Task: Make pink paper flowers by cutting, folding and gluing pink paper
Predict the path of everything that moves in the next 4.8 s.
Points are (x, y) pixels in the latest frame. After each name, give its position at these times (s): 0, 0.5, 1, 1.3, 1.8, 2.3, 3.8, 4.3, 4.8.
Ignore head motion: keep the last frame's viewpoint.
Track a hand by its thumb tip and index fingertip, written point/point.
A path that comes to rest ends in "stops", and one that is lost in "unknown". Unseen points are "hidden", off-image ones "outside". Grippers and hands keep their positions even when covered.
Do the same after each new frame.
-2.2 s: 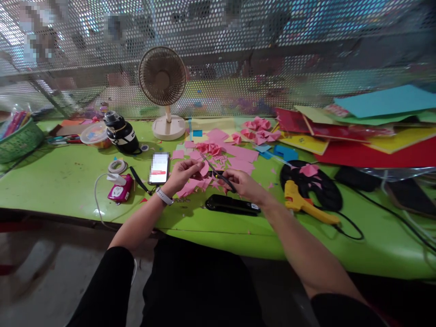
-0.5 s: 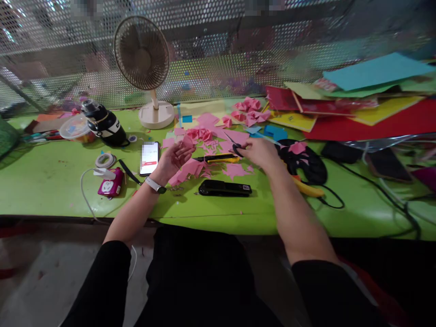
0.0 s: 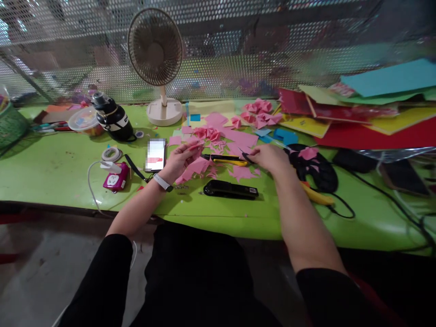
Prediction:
small pink paper petal: (194, 144) (194, 146) (204, 151) (210, 147) (197, 162) (197, 162) hidden hidden hidden
pink paper square: hidden hidden hidden hidden hidden hidden (201, 162) (209, 154) (207, 154)
left hand: (197, 151)/(198, 144) (198, 148)/(200, 145) (198, 148)/(198, 149) (177, 137)/(181, 137) (179, 138)/(182, 139) (182, 138)/(185, 140) (201, 166)/(193, 164) (207, 154)/(203, 160) (205, 153)/(199, 157)
right hand: (244, 158)/(250, 160) (242, 147)/(244, 148) (206, 153)/(210, 157) (206, 149)/(217, 151) (196, 167)/(203, 162) (201, 165)/(203, 163) (227, 144)/(234, 148) (214, 157)/(217, 157) (213, 166)/(208, 160)

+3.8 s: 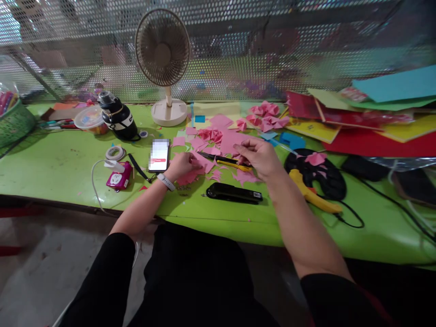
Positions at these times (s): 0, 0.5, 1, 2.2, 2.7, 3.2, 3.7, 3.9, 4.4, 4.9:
pink paper square: (204, 163) (213, 156) (211, 156) (211, 157) (212, 157) (212, 155) stops
left hand: (204, 167)/(196, 165) (211, 156)/(207, 161) (209, 154)/(202, 158) (214, 161)/(215, 157) (214, 161)/(216, 158) (214, 161)/(215, 158) (215, 163)/(217, 153) (214, 162)/(216, 152) (214, 163)/(213, 150) (211, 158)/(210, 148)
right hand: (232, 146)/(239, 150) (218, 159)/(221, 159) (217, 168)/(211, 162) (219, 159)/(220, 159) (219, 159)/(220, 160) (219, 158)/(222, 157) (216, 159)/(225, 165) (216, 159)/(225, 165) (214, 165)/(221, 169) (222, 159)/(224, 165)

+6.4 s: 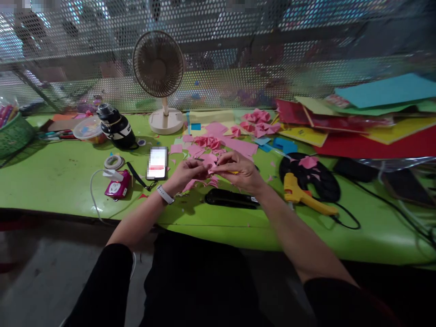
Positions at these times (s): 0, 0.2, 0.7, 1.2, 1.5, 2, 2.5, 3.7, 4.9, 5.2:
black-handled scissors: (252, 167) (252, 167) (252, 167) (252, 167) (252, 167) (252, 167) (252, 167) (248, 162) (220, 163) (216, 164)
pink paper square: (211, 163) (210, 164) (213, 169) (212, 170) (213, 171) (212, 173) (214, 172) (207, 162) (204, 160) (203, 160)
left hand: (210, 166)/(206, 172) (211, 168)/(208, 171) (215, 173)/(218, 170) (215, 173)/(218, 171) (215, 172)/(217, 171) (214, 175)/(214, 178) (217, 174)/(212, 179) (208, 160)/(208, 162) (202, 156)/(202, 159) (201, 155)/(201, 158)
right hand: (216, 173)/(210, 171) (215, 172)/(211, 170) (214, 165)/(215, 166) (213, 166)/(215, 167) (212, 167)/(215, 166) (211, 170)/(219, 177) (213, 166)/(220, 174) (249, 169)/(252, 170) (216, 180)/(221, 174) (215, 183)/(221, 175)

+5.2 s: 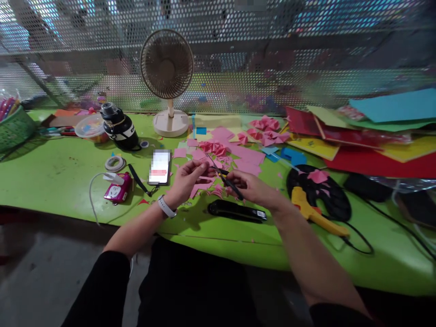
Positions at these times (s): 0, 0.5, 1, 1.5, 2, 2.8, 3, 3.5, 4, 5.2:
black-handled scissors: (227, 180) (224, 178) (224, 178) (226, 179) (228, 181) (228, 180) (229, 181) (230, 180) (230, 180) (250, 164)
pink paper square: (209, 169) (209, 169) (209, 169) (208, 166) (210, 168) (210, 168) (212, 169) (212, 170) (211, 168) (203, 161)
right hand: (221, 194)/(226, 186) (220, 191)/(226, 186) (220, 187)/(227, 186) (221, 188)/(230, 186) (222, 191)/(228, 186) (222, 188)/(229, 186) (223, 189)/(231, 187) (224, 190)/(231, 187) (225, 189)/(231, 187) (247, 169)/(256, 173)

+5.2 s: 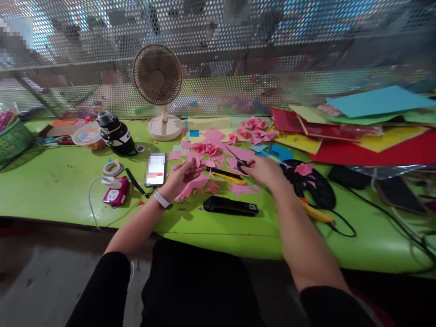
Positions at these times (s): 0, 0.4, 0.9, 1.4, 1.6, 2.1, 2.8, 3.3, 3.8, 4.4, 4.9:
black-handled scissors: (240, 163) (242, 170) (247, 170) stops
pink paper square: (196, 162) (200, 164) (205, 166) (213, 168) (214, 165) (234, 151) (227, 153) (220, 162) (213, 173) (214, 176) (217, 177)
left hand: (194, 160)/(196, 164) (196, 167)/(197, 167) (199, 164)/(202, 166) (214, 173)/(214, 162) (216, 166)/(216, 158) (206, 160)/(203, 157) (221, 154)/(219, 151) (215, 163)/(214, 162) (212, 175)/(213, 173) stops
right hand: (239, 168)/(247, 171) (241, 171)/(248, 174) (226, 164)/(230, 167) (212, 174)/(214, 173) (213, 171)/(214, 171) (233, 155)/(235, 158) (229, 161)/(230, 160) (222, 167)/(223, 167) (215, 177)/(222, 180) (216, 179)/(223, 181) (215, 181)/(221, 182)

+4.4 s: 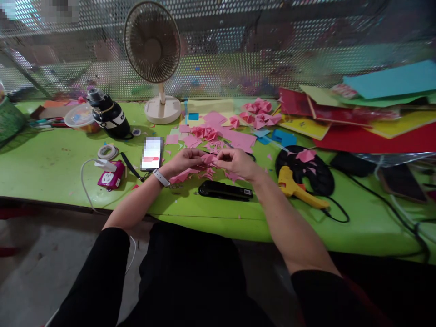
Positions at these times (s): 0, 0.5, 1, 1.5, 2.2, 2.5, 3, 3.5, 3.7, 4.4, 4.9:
pink paper square: (209, 160) (212, 161) (211, 159) (212, 157) (211, 158) (211, 157) (210, 158) (200, 176) (198, 182) (195, 185) (195, 187)
left hand: (208, 160)/(211, 158) (209, 161)/(210, 159) (208, 160)/(208, 158) (208, 159)/(208, 158) (208, 160)/(206, 161) (207, 159)/(206, 161) (206, 160)/(204, 160) (196, 176)/(193, 176) (200, 185)/(195, 184) stops
right hand: (211, 164)/(218, 165) (210, 165)/(217, 167) (211, 161)/(219, 160) (211, 159)/(215, 157) (211, 161)/(214, 157) (211, 160)/(215, 157) (212, 161)/(214, 157) (215, 154)/(219, 152) (213, 155)/(217, 153) (198, 169)/(197, 162) (198, 168)/(197, 168)

